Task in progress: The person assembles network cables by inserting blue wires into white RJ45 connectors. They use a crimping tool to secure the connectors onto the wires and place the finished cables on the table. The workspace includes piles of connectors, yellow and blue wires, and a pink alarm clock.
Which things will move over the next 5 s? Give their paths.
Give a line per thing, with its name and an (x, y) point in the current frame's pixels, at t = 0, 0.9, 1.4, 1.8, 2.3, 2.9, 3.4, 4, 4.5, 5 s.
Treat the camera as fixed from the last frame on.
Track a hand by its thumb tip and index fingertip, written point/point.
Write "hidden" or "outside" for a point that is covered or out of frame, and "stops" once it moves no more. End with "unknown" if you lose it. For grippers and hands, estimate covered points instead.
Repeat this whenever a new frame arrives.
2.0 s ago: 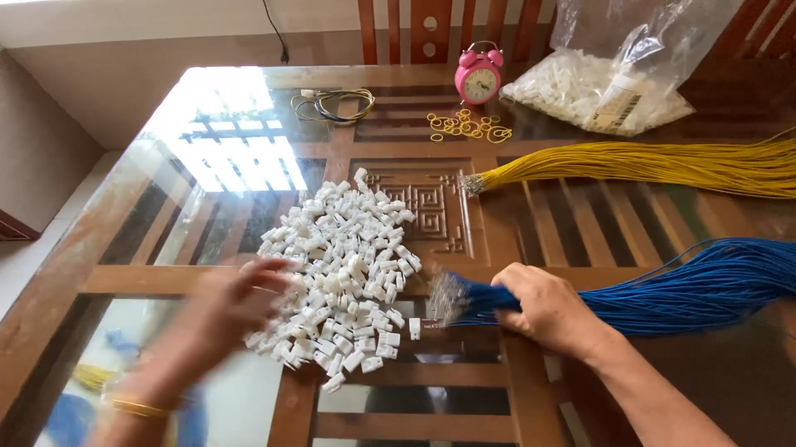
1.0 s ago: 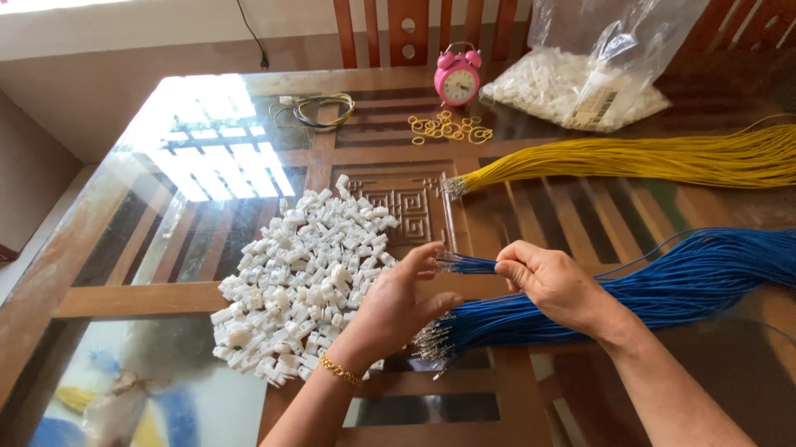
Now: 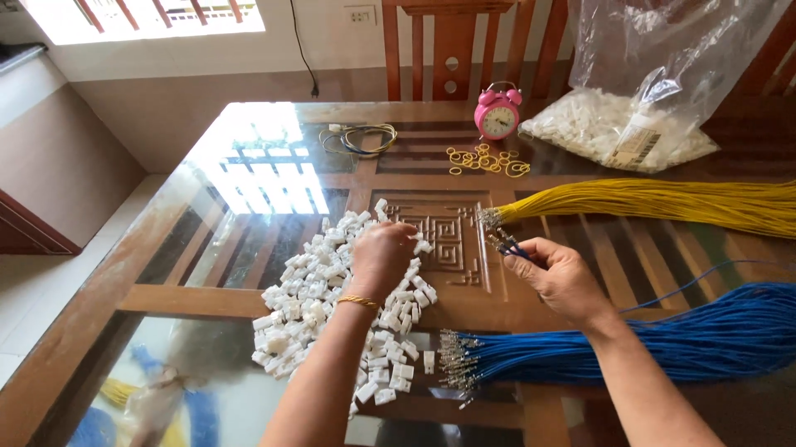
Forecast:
small bunch of blue wires: (520, 253) (520, 253) (510, 260) (518, 254) (530, 253) (542, 242) (533, 251) (526, 255) stops
left hand: (417, 241)/(417, 232) (468, 243)/(470, 237) (485, 252)/(486, 245) (483, 254)/(486, 250) (473, 255)/(482, 242) (473, 249)/(475, 234) (474, 247)/(474, 236) (476, 245)/(472, 244) stops
right hand: (505, 258)/(507, 256) (506, 258)/(507, 266) (495, 268)/(498, 271) (502, 258)/(503, 269) (504, 256)/(508, 257) (516, 246)/(521, 251) (507, 255)/(514, 260) (501, 260)/(509, 262) (500, 262)/(511, 265) (501, 262)/(514, 268)

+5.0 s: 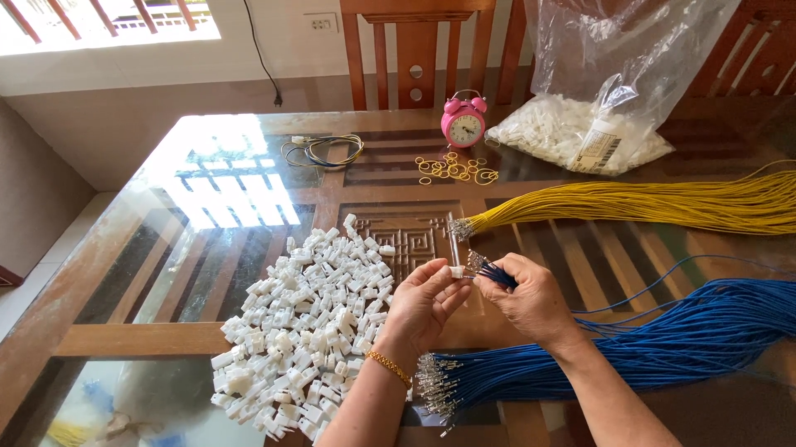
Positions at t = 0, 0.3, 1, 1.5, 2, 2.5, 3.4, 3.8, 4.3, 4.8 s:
small bunch of blue wires: (499, 274) (497, 277) (493, 278) (489, 277) (515, 258) (507, 258) (500, 264) (501, 265) (495, 268) (505, 267)
white plastic connector: (458, 271) (460, 274) (461, 275) (460, 281) (445, 284) (450, 281) hidden hidden hidden hidden
left hand: (448, 266)/(444, 263) (452, 269)/(448, 265) (453, 271)/(448, 266) (457, 275)/(450, 268) (417, 257)/(420, 243) (391, 259)/(397, 255) (471, 257)/(474, 251) (468, 260)/(471, 260) stops
right hand: (476, 279)/(489, 285) (474, 280)/(482, 285) (474, 282)/(481, 286) (468, 280)/(472, 284) (500, 255)/(497, 251) (492, 257)/(487, 259) (480, 269)/(484, 275) (480, 264)/(482, 276) (476, 271)/(476, 275) (483, 270)/(491, 275)

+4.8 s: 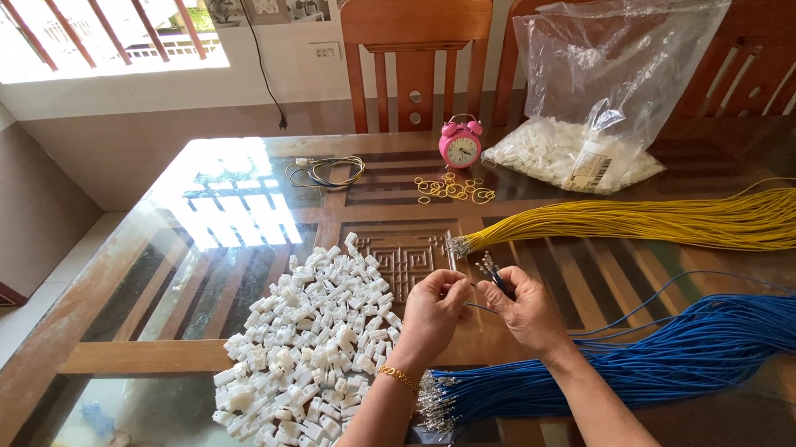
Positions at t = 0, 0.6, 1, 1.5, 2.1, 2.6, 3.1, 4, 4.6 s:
small bunch of blue wires: (501, 283) (516, 276) (510, 281) (504, 280) (510, 282) (506, 282) (502, 286) (511, 283) (510, 284)
left hand: (467, 281)/(469, 280) (455, 277)/(456, 256) (448, 274)/(450, 265) (444, 270)/(447, 267) (456, 280)/(453, 267) (462, 284)/(464, 274) (460, 282)/(465, 282) (452, 285)/(456, 268) (451, 286)/(451, 273)

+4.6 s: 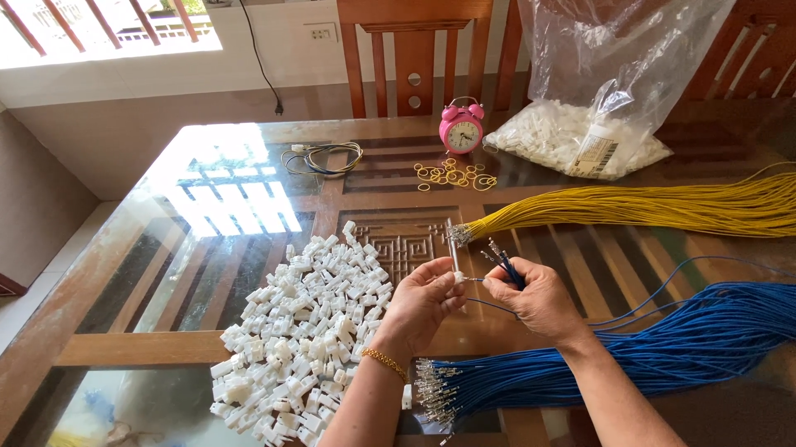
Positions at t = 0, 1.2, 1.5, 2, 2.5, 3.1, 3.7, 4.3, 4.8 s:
small bunch of blue wires: (512, 273) (508, 278) (507, 277) (503, 278) (503, 280) (500, 282) (500, 284) (485, 267) (493, 283)
white plastic connector: (456, 277) (462, 278) (460, 277) (462, 278) (464, 278) (464, 279) (461, 281) (455, 260) (476, 252)
left hand: (451, 276)/(451, 262) (456, 267)/(454, 271) (454, 264)/(458, 268) (454, 262)/(457, 269) (457, 263)/(458, 270) (456, 264)/(456, 269) (458, 270)/(453, 270) (409, 305)/(407, 296) (427, 310)/(423, 300)
right hand: (485, 285)/(489, 282) (480, 290)/(482, 285) (481, 286)/(486, 282) (477, 287)/(481, 286) (475, 290)/(480, 287) (474, 287)/(481, 288) (476, 280)/(481, 284) (485, 277)/(491, 284) (474, 285)/(472, 283)

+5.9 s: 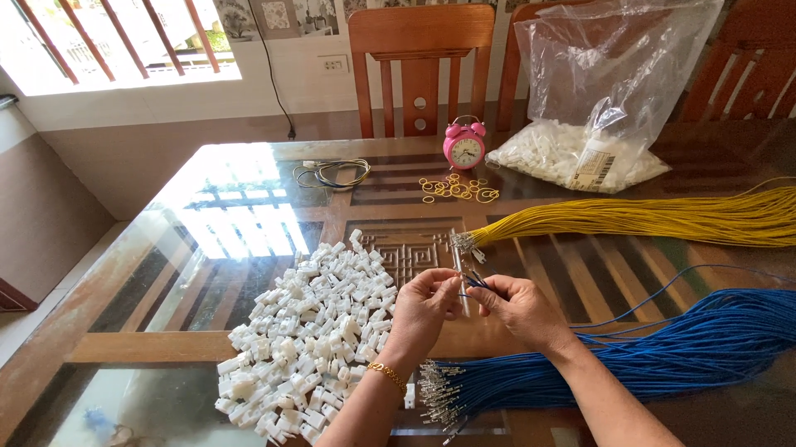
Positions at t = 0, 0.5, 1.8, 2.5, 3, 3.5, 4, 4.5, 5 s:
small bunch of blue wires: (483, 284) (486, 281) (502, 279) (499, 286) (506, 279) (508, 283) (507, 283) stops
left hand: (458, 278)/(461, 275) (456, 280)/(460, 278) (445, 279)/(450, 268) (459, 282)/(460, 282) (440, 280)/(445, 268) (449, 287)/(442, 265) (449, 294)/(444, 265) (451, 298)/(444, 265) (453, 301)/(446, 264)
right hand: (472, 289)/(475, 305) (475, 282)/(475, 307) (474, 284)/(480, 290) (475, 295)/(479, 289) (479, 285)/(485, 286) (479, 289)/(483, 286) (479, 291)/(483, 287) (478, 295)/(481, 289) (478, 299)/(481, 293)

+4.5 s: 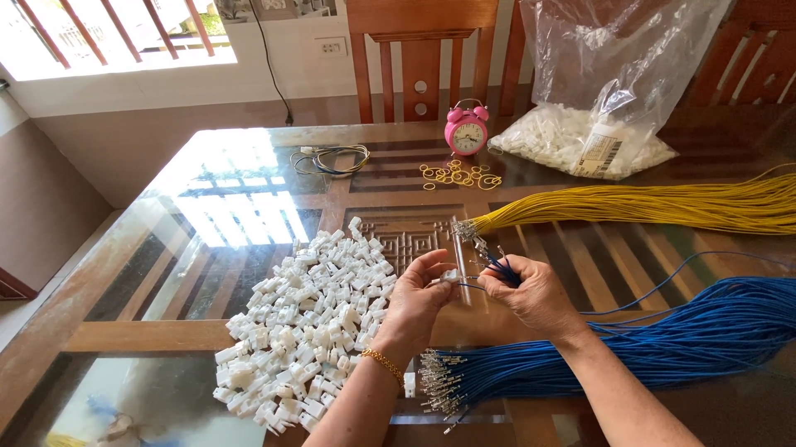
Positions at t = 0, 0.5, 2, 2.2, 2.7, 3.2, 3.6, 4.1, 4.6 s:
left hand: (452, 285)/(445, 252) (454, 289)/(447, 251) (466, 285)/(450, 255) (470, 287)/(458, 258) (472, 287)/(459, 259) (468, 281)/(468, 264) (466, 278)/(458, 266) (470, 282)/(466, 269) (468, 282)/(466, 272)
right hand: (479, 283)/(482, 276) (480, 287)/(483, 281) (474, 289)/(475, 290) stops

